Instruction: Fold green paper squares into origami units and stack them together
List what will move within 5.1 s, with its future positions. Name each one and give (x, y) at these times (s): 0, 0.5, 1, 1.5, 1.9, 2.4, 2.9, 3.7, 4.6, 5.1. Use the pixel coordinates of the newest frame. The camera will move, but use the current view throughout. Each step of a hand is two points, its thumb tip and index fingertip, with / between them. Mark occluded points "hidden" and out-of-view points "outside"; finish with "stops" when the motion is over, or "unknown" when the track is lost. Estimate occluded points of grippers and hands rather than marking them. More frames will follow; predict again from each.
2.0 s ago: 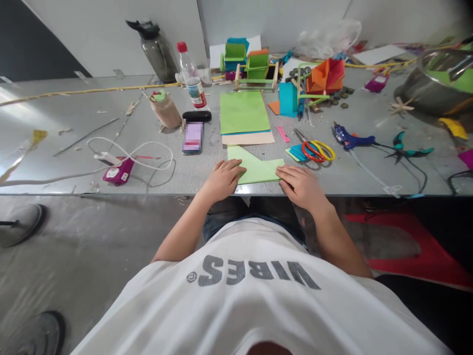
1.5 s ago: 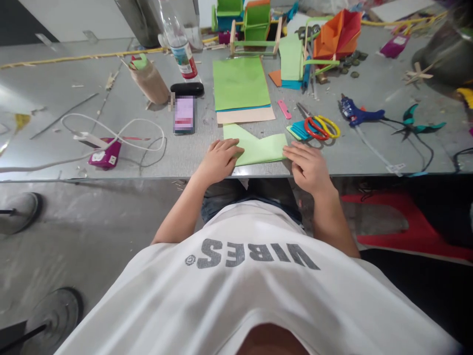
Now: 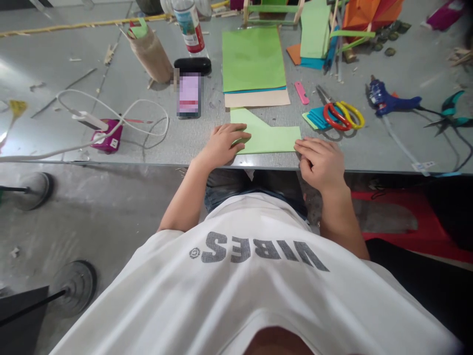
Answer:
light green folded paper sheet: (262, 137) (262, 137) (262, 138) (262, 138) (262, 138) (261, 138) (261, 138) (259, 136) (258, 128) (315, 107)
left hand: (242, 144)/(251, 138) (239, 143)/(251, 139) (239, 144)/(250, 140) (238, 144)/(250, 140) (238, 144)/(250, 140) (238, 144)/(250, 140) (238, 143)/(249, 139) (237, 144)/(248, 138) (285, 176)/(295, 163) (320, 198)/(335, 189)
right hand: (301, 158)/(289, 148) (298, 158)/(288, 149) (302, 157)/(293, 152) (304, 155)/(293, 154) (300, 150)/(292, 152) (296, 148)/(297, 151) (301, 145)/(296, 150) (299, 147)/(293, 145) (293, 147)/(291, 147) (293, 147)/(295, 147)

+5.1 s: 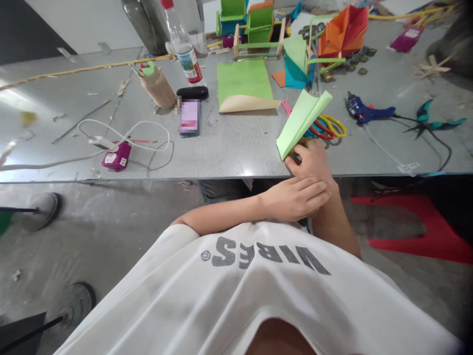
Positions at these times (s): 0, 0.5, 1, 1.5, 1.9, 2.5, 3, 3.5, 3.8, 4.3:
light green folded paper sheet: (300, 121) (295, 118) (258, 143) (259, 153) (259, 152) (257, 150) stops
left hand: (313, 203)/(328, 194) (325, 162)/(318, 149) (254, 148)/(255, 144) (255, 160)/(257, 151) (250, 154)/(256, 141) (245, 153)/(246, 136) stops
right hand: (285, 157)/(287, 157) (276, 163)/(279, 157) (284, 158)/(281, 152) (285, 162)/(281, 160) (284, 161)/(281, 160) (287, 159)/(280, 157) (285, 159)/(279, 157) (281, 160)/(279, 157) (272, 160)/(276, 158) (266, 160)/(262, 164)

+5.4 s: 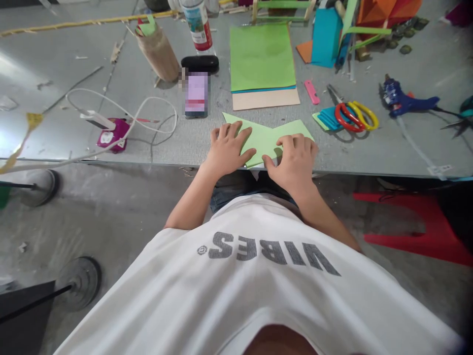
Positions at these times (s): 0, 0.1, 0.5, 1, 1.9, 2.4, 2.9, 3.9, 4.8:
light green folded paper sheet: (262, 141) (263, 140) (258, 131) (257, 133) (257, 143) (263, 134) (263, 133) (257, 142) (258, 136)
small pink paper cutter: (312, 92) (312, 92) (312, 92) (312, 92) (312, 92) (310, 85) (294, 105) (267, 141) (261, 166)
left hand: (253, 150)/(250, 130) (252, 150)/(249, 130) (254, 145)/(248, 123) (253, 145)/(247, 123) (260, 181)/(265, 172) (264, 149)/(272, 140) (258, 156)/(269, 142) (257, 160)/(271, 125) (252, 160)/(269, 124)
right hand: (265, 156)/(273, 146) (262, 157)/(270, 145) (264, 149)/(264, 150) (252, 163)/(263, 146) (276, 158)/(286, 136) (307, 92)/(308, 99) unknown

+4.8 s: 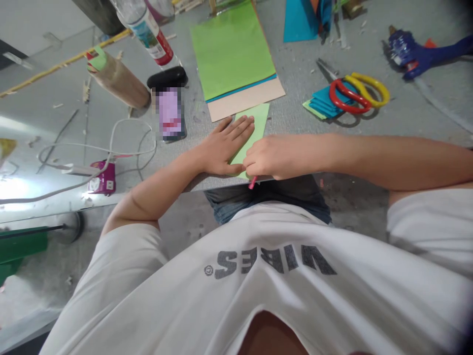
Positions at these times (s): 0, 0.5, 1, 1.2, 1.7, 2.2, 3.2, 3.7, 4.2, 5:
light green folded paper sheet: (246, 143) (252, 155) (250, 163) (249, 162) (250, 163) (239, 165) (245, 66) (245, 101) (260, 126) (260, 164)
small pink paper cutter: (253, 181) (269, 137) (262, 132) (266, 120) (285, 75) (308, 71) stops
left hand: (245, 171)/(255, 126) (253, 183)/(261, 135) (255, 194)/(256, 136) (254, 194)/(257, 142) (253, 194)/(257, 149) (225, 188)/(240, 178) (226, 56)/(222, 61) (223, 102)/(215, 88) (242, 115)/(239, 89) (246, 154)/(252, 138)
right hand: (257, 173)/(262, 181) (271, 138)/(278, 140) (262, 134)/(271, 136) (264, 121)/(274, 126) (284, 78)/(291, 87) unknown

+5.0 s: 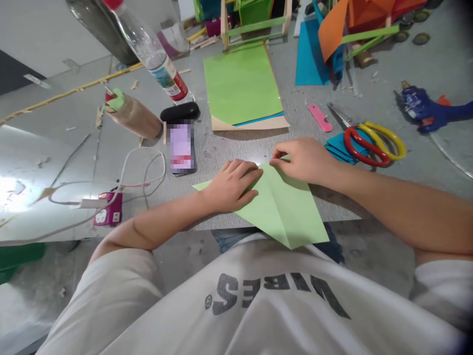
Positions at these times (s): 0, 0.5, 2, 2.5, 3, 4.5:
light green folded paper sheet: (270, 202) (268, 201) (267, 193) (269, 185) (266, 186) (242, 174)
left hand: (256, 192)/(262, 174) (254, 192)/(263, 168) (260, 207)/(264, 175) (260, 201)/(265, 186) (259, 201)/(267, 182) (260, 207)/(273, 200)
right hand: (271, 162)/(274, 163) (268, 160)/(274, 162) (279, 152)/(274, 151) (283, 154)/(283, 128) (284, 158)/(284, 158) (287, 185)/(293, 179)

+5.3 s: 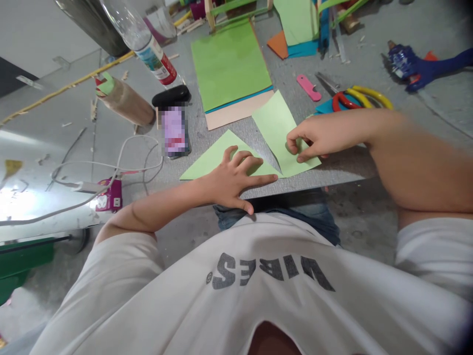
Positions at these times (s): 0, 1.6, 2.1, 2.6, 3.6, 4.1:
light green folded paper sheet: (225, 158) (228, 160) (227, 158) (226, 158) (239, 172) (262, 171)
light green paper strip: (283, 135) outside outside outside outside outside
left hand: (256, 216)/(277, 179) (264, 208)/(281, 178) (264, 208)/(281, 177) (263, 208)/(280, 177) (256, 183)/(250, 181) (211, 129)/(227, 112)
right hand: (289, 165)/(294, 157) (277, 33)/outside (279, 33)/(283, 8) unknown

